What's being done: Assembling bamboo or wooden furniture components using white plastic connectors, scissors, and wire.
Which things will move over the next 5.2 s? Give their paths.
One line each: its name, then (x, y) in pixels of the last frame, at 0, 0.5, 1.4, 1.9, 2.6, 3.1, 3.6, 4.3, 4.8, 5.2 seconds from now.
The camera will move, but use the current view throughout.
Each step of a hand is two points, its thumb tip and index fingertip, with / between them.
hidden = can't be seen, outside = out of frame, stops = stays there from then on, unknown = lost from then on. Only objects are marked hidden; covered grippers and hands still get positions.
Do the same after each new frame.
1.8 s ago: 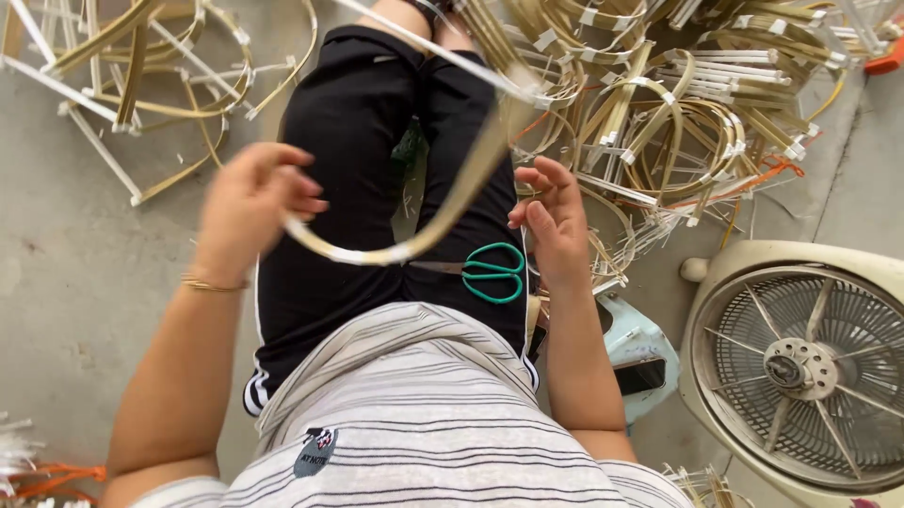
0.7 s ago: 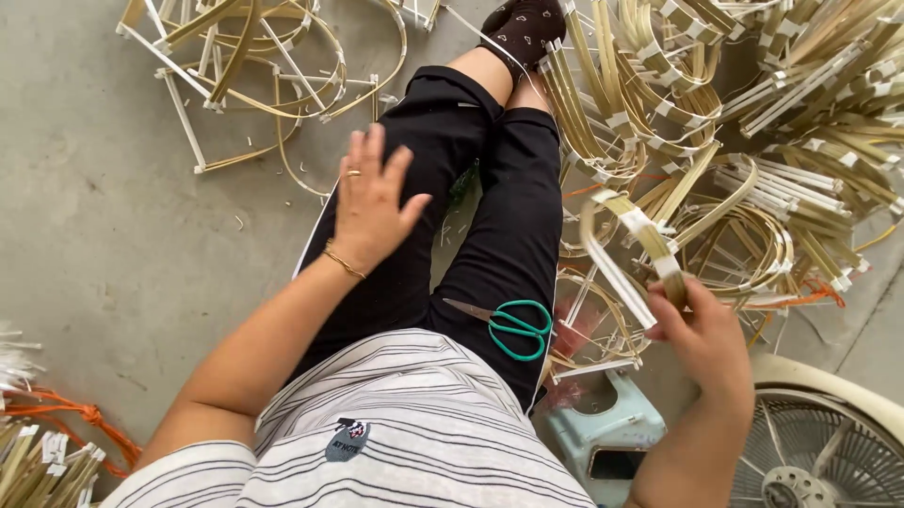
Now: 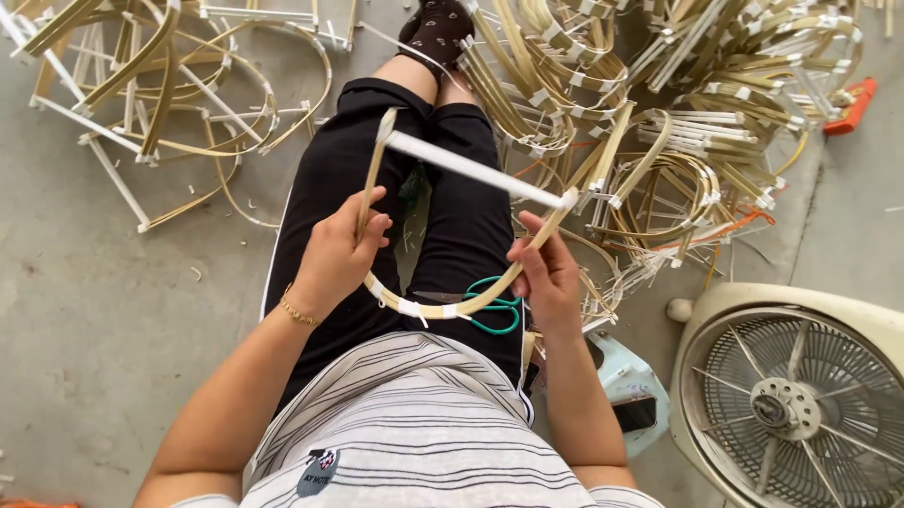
U-shaped bamboo frame with white crossbars: (459, 247) (436, 273) (452, 225) (429, 179) (468, 201) (430, 173) (455, 181) (446, 172) (473, 177) (487, 205)
left hand: (383, 217)/(385, 193) (366, 208)/(368, 184) (407, 240)/(405, 248) (381, 212)/(390, 236) (391, 224)/(392, 236) (380, 208)/(385, 224) (390, 209)/(384, 224) (430, 214)/(431, 231) (424, 216)/(425, 223) (413, 213)/(418, 209)
right hand: (528, 250)/(525, 218) (503, 314)/(504, 269) (559, 247)/(556, 228) (400, 260)/(398, 242) (403, 224)/(408, 230) (428, 209)/(423, 194) (429, 249)/(440, 237) (447, 228)/(449, 231) (429, 210)/(437, 213) (470, 224)/(469, 198)

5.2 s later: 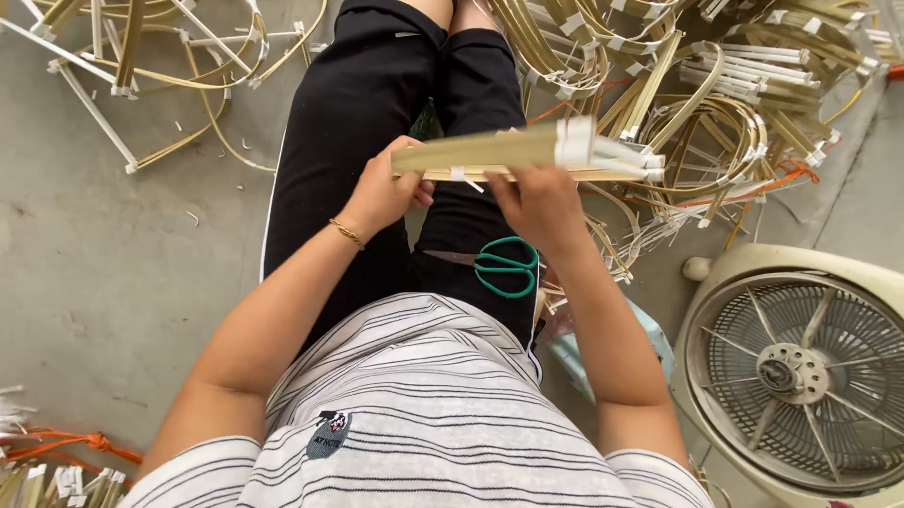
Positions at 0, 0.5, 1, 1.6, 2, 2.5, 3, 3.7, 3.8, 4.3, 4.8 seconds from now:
green-handled scissors: (489, 262) (489, 262) (489, 262) (490, 259) (495, 266) (453, 250) (456, 211) (476, 181) (474, 182) (481, 232) (487, 245)
U-shaped bamboo frame with white crossbars: (508, 155) (529, 190) (535, 180) (501, 139) (364, 176) (319, 183) (334, 181) (357, 177) (363, 177) (478, 118) (483, 213)
left hand: (424, 161)/(431, 157) (434, 167)/(440, 169) (440, 176)/(450, 182) (397, 122)/(392, 122) (361, 93)/(375, 120) (394, 127)/(404, 150) (378, 119)/(407, 163) (410, 152)/(420, 202) (413, 158)/(421, 206) (384, 146)/(392, 153) (448, 266)/(432, 202)
right hand: (488, 176)/(488, 146) (459, 189)/(461, 181) (461, 164)/(467, 164) (493, 275)/(490, 249) (483, 279)/(488, 230) (427, 272)/(441, 217) (426, 234)/(447, 184) (445, 196)/(470, 153) (446, 195)/(470, 154) (480, 260)/(491, 202) (529, 202)/(518, 184)

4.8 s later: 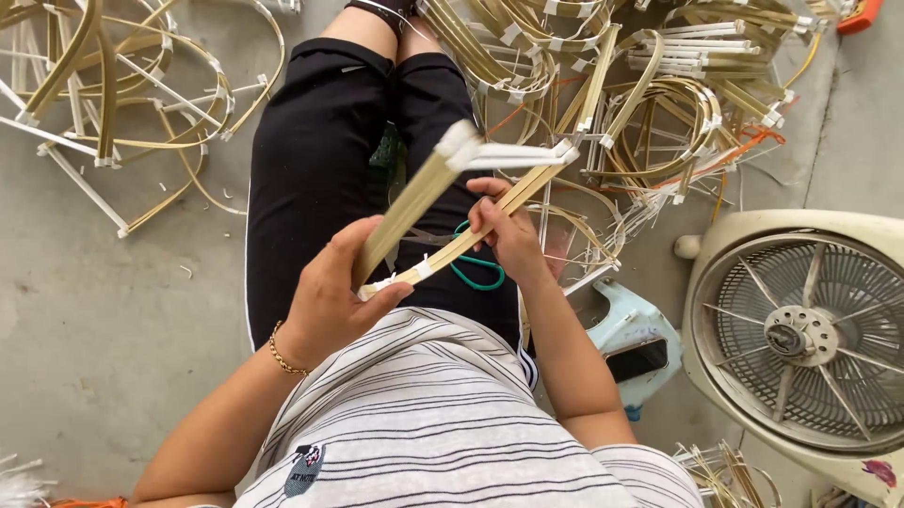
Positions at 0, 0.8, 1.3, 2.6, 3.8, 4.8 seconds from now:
U-shaped bamboo frame with white crossbars: (452, 219) (87, 75) stops
U-shaped bamboo frame with white crossbars: hidden hidden hidden (469, 161) (375, 160) (474, 221)
left hand: (405, 278)/(377, 219) (137, 128)/(106, 125) (316, 186)/(270, 141) (428, 179)/(436, 171) (353, 168)/(364, 194) (429, 169)/(440, 152)
right hand: (488, 201)/(475, 186) (527, 180)/(537, 152) (526, 148)/(542, 133) (592, 242)/(558, 233) (546, 195)/(550, 183) (457, 175)/(457, 153)

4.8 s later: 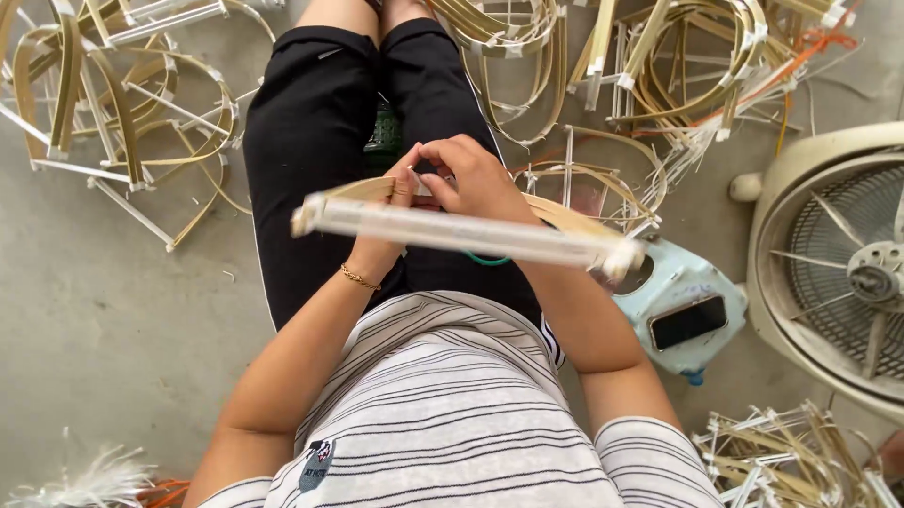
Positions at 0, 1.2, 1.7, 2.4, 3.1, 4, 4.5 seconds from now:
U-shaped bamboo frame with white crossbars: (459, 219) (498, 209) (474, 176) (484, 102) (511, 152) (502, 132) (449, 112)
left hand: (405, 171)/(418, 150) (416, 175)/(429, 189) (418, 181)/(431, 191) (380, 141)/(393, 155) (397, 156)/(396, 168) (389, 145)/(362, 162) (341, 136)/(358, 159)
right hand: (426, 175)/(423, 151) (418, 202)/(405, 190) (415, 281)/(422, 272) (436, 172)/(426, 158) (409, 187)/(421, 184) (421, 199)/(426, 189) (407, 187)/(423, 190)

